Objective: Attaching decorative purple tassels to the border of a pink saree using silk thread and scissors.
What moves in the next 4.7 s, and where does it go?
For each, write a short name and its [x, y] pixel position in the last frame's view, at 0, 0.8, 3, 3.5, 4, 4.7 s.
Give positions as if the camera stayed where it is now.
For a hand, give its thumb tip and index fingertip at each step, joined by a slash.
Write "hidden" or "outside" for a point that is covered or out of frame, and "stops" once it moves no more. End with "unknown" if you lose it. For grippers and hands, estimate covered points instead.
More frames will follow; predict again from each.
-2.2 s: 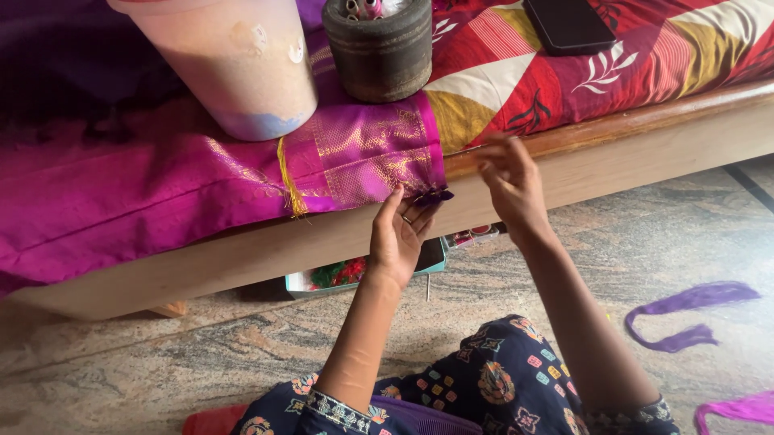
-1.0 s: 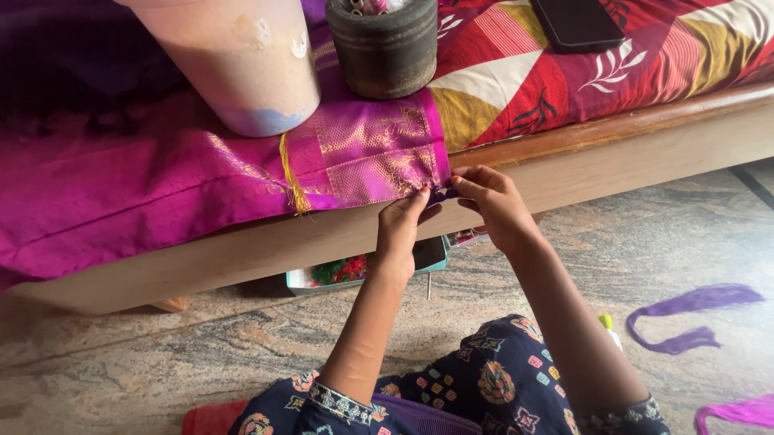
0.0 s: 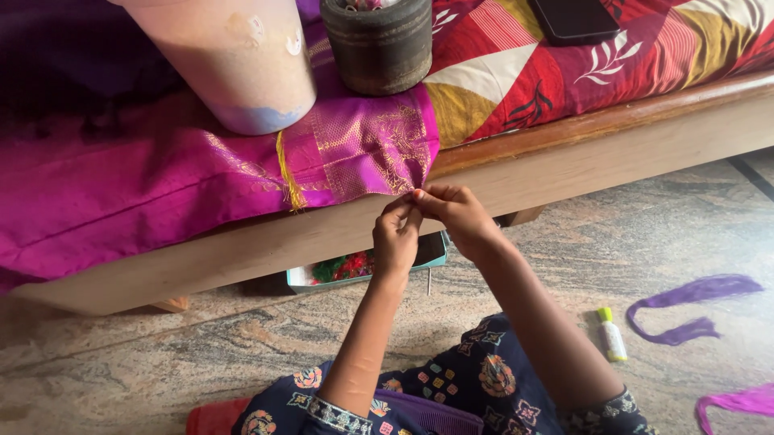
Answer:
small purple beaded tassels: [414, 197] hidden [424, 179] [421, 171] stops
black-handled scissors: hidden hidden hidden [463, 393] [496, 234] [484, 228]
left hand: [419, 207]/[425, 204] [403, 205]/[398, 204] [422, 174]/[430, 168] [414, 164]/[423, 159] stops

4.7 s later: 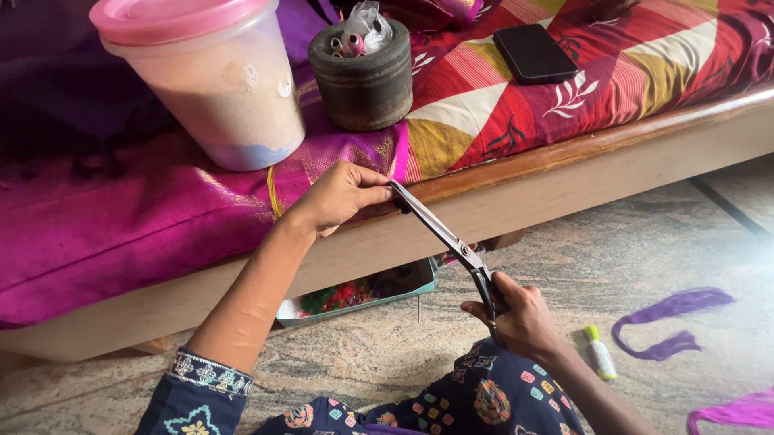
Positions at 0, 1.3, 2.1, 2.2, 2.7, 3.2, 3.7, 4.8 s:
pink saree with gold border: [201, 217] [201, 220] [199, 217] [200, 217] [208, 220] [233, 206] [284, 202] [318, 178]
small purple beaded tassels: [402, 203] [402, 207] [402, 215] [401, 217] [409, 212] [415, 208] [423, 212] [407, 212]
black-handled scissors: [467, 254] [480, 254] [477, 255] [481, 258] [496, 277] [475, 335] [478, 338] [470, 333]
left hand: [392, 195]/[401, 191] [395, 200]/[403, 197] [396, 207]/[403, 206] [397, 211]/[402, 210] [409, 223]/[412, 225] [405, 243]/[401, 229] [418, 220]/[418, 214] [392, 214]/[386, 205]
right hand: [463, 307]/[499, 308] [480, 307]/[513, 307] [481, 303]/[510, 302] [482, 305]/[512, 304] [493, 327]/[520, 333] [486, 374]/[504, 375] [483, 377]/[501, 379] [484, 378]/[494, 368]

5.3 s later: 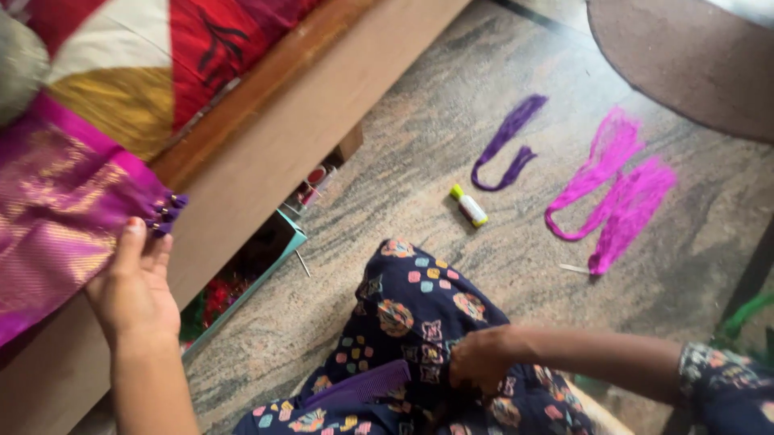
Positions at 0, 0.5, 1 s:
pink saree with gold border: [66, 211] [76, 212] [59, 228]
small purple beaded tassels: [167, 213] [165, 226] [175, 227]
black-handled scissors: [402, 333] [454, 398] [454, 398]
left hand: [137, 226]/[118, 217] [141, 238]/[112, 224] [147, 239]/[133, 233]
right hand: [490, 411]/[469, 391] [527, 247]/[523, 245] [566, 273]/[568, 270]

